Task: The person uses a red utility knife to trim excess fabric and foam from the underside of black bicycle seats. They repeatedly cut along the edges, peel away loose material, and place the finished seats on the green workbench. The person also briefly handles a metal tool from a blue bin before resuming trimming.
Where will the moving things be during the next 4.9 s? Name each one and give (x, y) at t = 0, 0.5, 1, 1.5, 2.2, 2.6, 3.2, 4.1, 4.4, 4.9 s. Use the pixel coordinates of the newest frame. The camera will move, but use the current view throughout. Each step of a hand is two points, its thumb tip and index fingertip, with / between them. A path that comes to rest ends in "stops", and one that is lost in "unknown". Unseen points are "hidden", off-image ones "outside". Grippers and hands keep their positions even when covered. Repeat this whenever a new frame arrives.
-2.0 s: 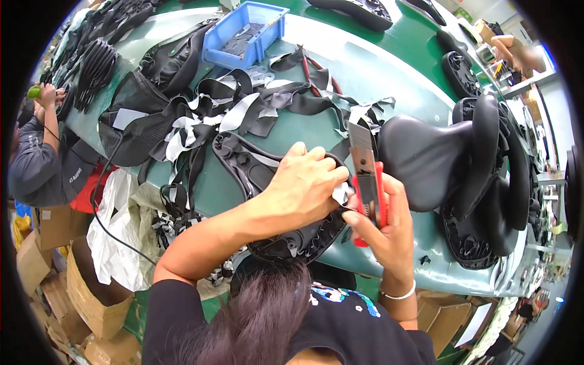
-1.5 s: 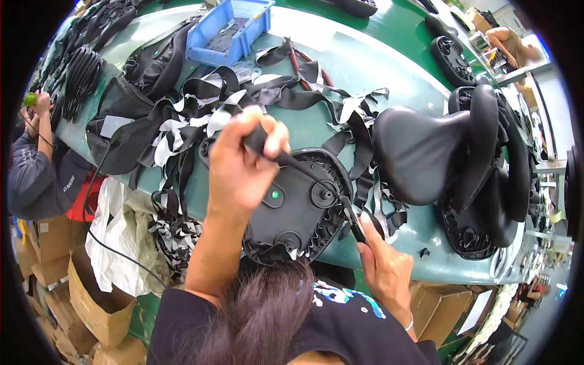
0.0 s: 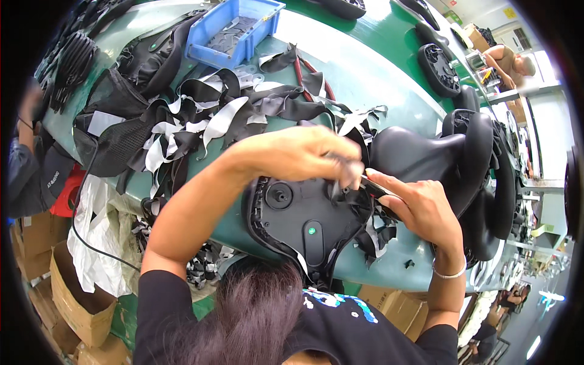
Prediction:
red utility knife: (383, 194) (359, 253) (442, 67) (424, 77) (369, 204) (352, 218) (393, 161) (346, 230) (356, 178) (370, 164)
black bicycle seat with green dot: (310, 219) (301, 223) outside outside stops
black bicycle seat with green dot: (440, 70) (440, 70) (440, 70) (429, 45) (288, 181) (295, 182) (271, 197) (296, 209) (294, 191) (313, 219)
short worn knife blade: hidden (354, 226) (454, 36) (426, 85) (350, 189) (346, 197) (397, 120) (339, 208) hidden hidden
black fabric strip: (345, 171) (69, 143) (311, 105) (324, 137) hidden hidden hidden hidden hidden hidden
black fabric strip: hidden hidden hidden hidden hidden hidden (347, 183) (280, 148) (326, 126) (255, 210)
left hand: (350, 169)/(345, 168) (136, 60)/(159, 66) (301, 70)/(299, 76) (336, 111)/(329, 125) (295, 126)/(287, 114) (288, 133)/(281, 119) (239, 178)/(205, 153) (274, 105)/(283, 126) (323, 119)/(313, 116) (213, 179)/(247, 220)
right hand: (383, 203)/(373, 172) (355, 269)/(370, 240) (424, 61)/(426, 64) (417, 61)/(420, 66) (370, 213)/(372, 184) (355, 241)/(358, 210) (368, 176)/(380, 150) (346, 244)/(356, 213) (364, 207)/(363, 176) (377, 174)/(355, 156)

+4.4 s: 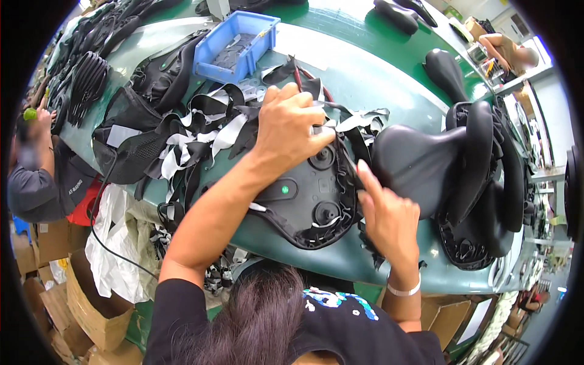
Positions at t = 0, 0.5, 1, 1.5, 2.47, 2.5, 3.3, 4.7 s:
red utility knife: (359, 178) (371, 163) (374, 189) (378, 218) (362, 265) (361, 259) (450, 106) (296, 197)
black bicycle seat with green dot: (297, 192) (314, 217) (316, 215) (313, 223) (331, 199) (322, 194) (322, 124) outside
short worn knife blade: hidden hidden hidden hidden (354, 236) (352, 234) (455, 68) (243, 216)
black fabric strip: (324, 130) (254, 206) (306, 153) (247, 81) hidden hidden hidden hidden
left hand: (321, 122)/(311, 121) (216, 178)/(249, 216) (306, 165)/(302, 152) (221, 27)/(224, 37) (341, 246)/(296, 198) (332, 243)/(285, 193) (264, 88)/(276, 82) (277, 71)/(301, 85)
right hand: (368, 207)/(365, 176) (379, 173)/(356, 157) (387, 204)/(375, 176) (387, 234)/(382, 202) (357, 269)/(366, 241) (363, 263)/(375, 234) (422, 106)/(433, 105) (336, 172)/(314, 155)

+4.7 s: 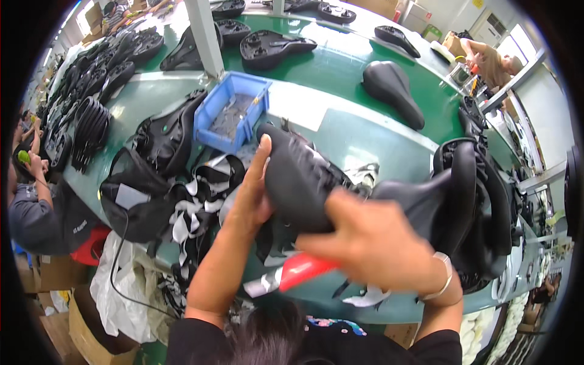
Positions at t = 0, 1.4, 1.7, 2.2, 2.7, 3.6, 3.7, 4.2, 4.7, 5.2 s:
red utility knife: (301, 269) (374, 213) (349, 230) (353, 278) (363, 260) (279, 208) (257, 204) (263, 220) (260, 224) (248, 199)
black bicycle seat with white-edged cover: (301, 178) (277, 268) (280, 275) (293, 271) (306, 258) (303, 265) stops
red-handled pliers: (300, 149) (300, 149) (300, 149) (300, 149) (300, 149) (300, 149) (300, 149) (319, 151) (307, 191) hidden
short worn knife blade: (258, 287) (366, 175) (327, 185) (342, 261) (354, 252) (235, 170) (207, 168) (254, 165) (261, 179) (221, 142)
white and black fabric strip: hidden (346, 241) (327, 248) (236, 189) (273, 193) hidden hidden hidden hidden hidden
left hand: (277, 144)/(299, 154) (252, 264)/(227, 243) (331, 256)/(329, 236) (241, 190)/(255, 195) (297, 215)/(277, 216) (263, 186)/(281, 177) (241, 183)/(262, 182) (258, 203)/(266, 196) (261, 222)/(262, 210) (209, 180)/(247, 163)
right hand: (334, 246)/(315, 234) (356, 231)/(367, 206) (343, 255)/(353, 222) (356, 292)/(358, 266) (375, 285)/(365, 258) (290, 190)/(281, 183) (308, 148)/(306, 151) (328, 165)/(326, 163) (309, 211)/(321, 201) (295, 160)/(300, 140)

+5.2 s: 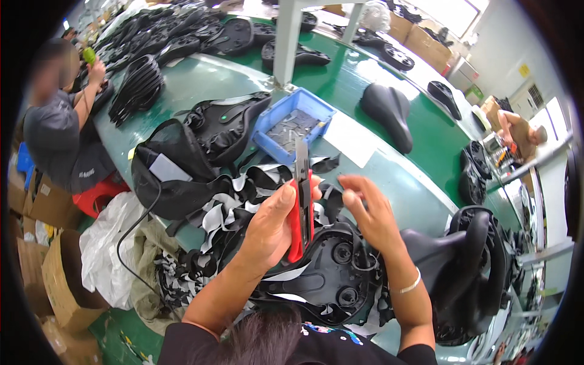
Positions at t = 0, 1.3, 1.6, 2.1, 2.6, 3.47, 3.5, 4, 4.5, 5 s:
red utility knife: (301, 210) (322, 276) (308, 267) (282, 249) (234, 214) (273, 243) stops
short worn knife blade: (301, 152) (323, 234) (307, 243) (282, 255) (291, 257) hidden hidden hidden hidden hidden
long steel knife blade: hidden hidden hidden hidden hidden hidden hidden (303, 178) (308, 179) (380, 179)
left hand: (284, 184)/(314, 179) (310, 269)/(336, 247) (285, 263)/(324, 236) (248, 236)/(292, 209) (198, 202)/(236, 177) (292, 195)/(290, 178) (293, 194)/(290, 178) (293, 189)/(286, 173) (304, 181)/(291, 178) (310, 178)/(292, 163)
right hand: (349, 189)/(357, 172) (336, 255)/(303, 260) (317, 273)/(291, 266) (294, 283)/(274, 287) (303, 254)/(291, 264) (301, 182)/(314, 182) (300, 183)/(312, 183) (317, 173)/(325, 178) (314, 178)/(326, 180) (376, 172)/(373, 181)

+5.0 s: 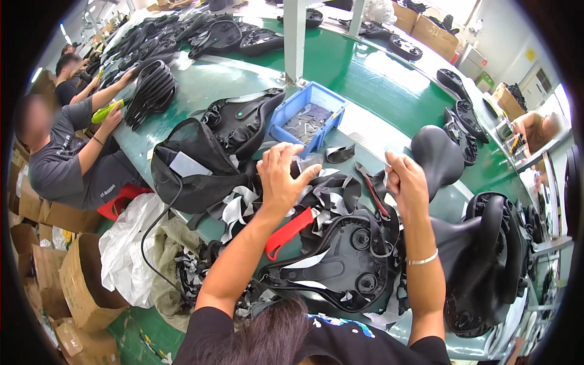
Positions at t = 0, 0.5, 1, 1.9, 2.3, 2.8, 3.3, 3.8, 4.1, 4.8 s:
red utility knife: (290, 232) hidden hidden hidden hidden (292, 220) (288, 207) (318, 225) (326, 219) (469, 105)
untrimmed black bicycle seat with green dot: (470, 119) (470, 119) (470, 119) (470, 119) (470, 119) (470, 119) (470, 119) (470, 119) (470, 119) (450, 92)
long steel knife blade: (389, 164) (313, 193) (324, 206) (331, 213) (334, 218) (373, 210) (334, 253) (326, 235) (330, 224) hidden
left hand: (321, 168)/(304, 155) (333, 192)/(340, 192) (348, 210)/(351, 209) (355, 223)/(355, 224) (358, 230)/(355, 228) (293, 222)/(286, 212) (269, 184)/(291, 181) (299, 207)/(322, 202) (302, 195)/(329, 196) (401, 123)/(386, 115)
right hand: (384, 157)/(382, 166) (350, 224)/(345, 210) (345, 239)/(340, 236) (338, 255)/(340, 241) (344, 254)/(344, 252) (388, 236)/(373, 249) (353, 273)/(348, 283) (354, 251)/(350, 224) (349, 272)/(343, 216) (451, 103)/(458, 104)

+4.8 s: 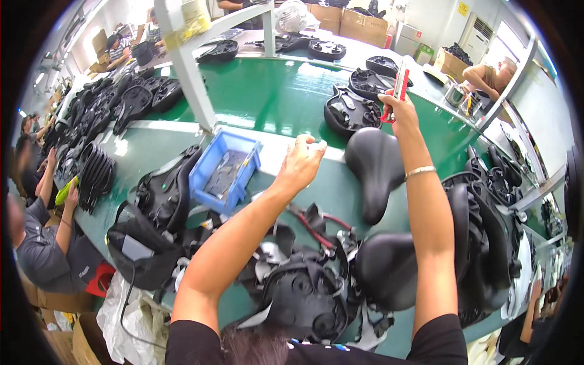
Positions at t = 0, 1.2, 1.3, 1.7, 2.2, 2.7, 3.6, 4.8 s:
red utility knife: (398, 91) (417, 150) (407, 166) (407, 228) (397, 257) (353, 270) (337, 265) (323, 297)
black bicycle seat with white-edged cover: (301, 299) (301, 299) (301, 299) (301, 299) (301, 299) (301, 299) (281, 303) (260, 295)
untrimmed black bicycle seat with green dot: (371, 85) (378, 138) (377, 151) (372, 159) stops
left hand: (321, 144)/(306, 138) (317, 284)/(318, 261) outside (301, 348)/(299, 340) (210, 321)/(199, 323) (246, 355)/(246, 361) (261, 311)/(258, 296) (254, 305)/(237, 274)
right hand: (377, 97)/(386, 94) (405, 143)/(408, 141) (401, 164)/(404, 160) (394, 226)/(394, 217) (381, 258)/(381, 246) (339, 284)/(347, 271) (327, 280)/(334, 256) (332, 314)/(324, 286)

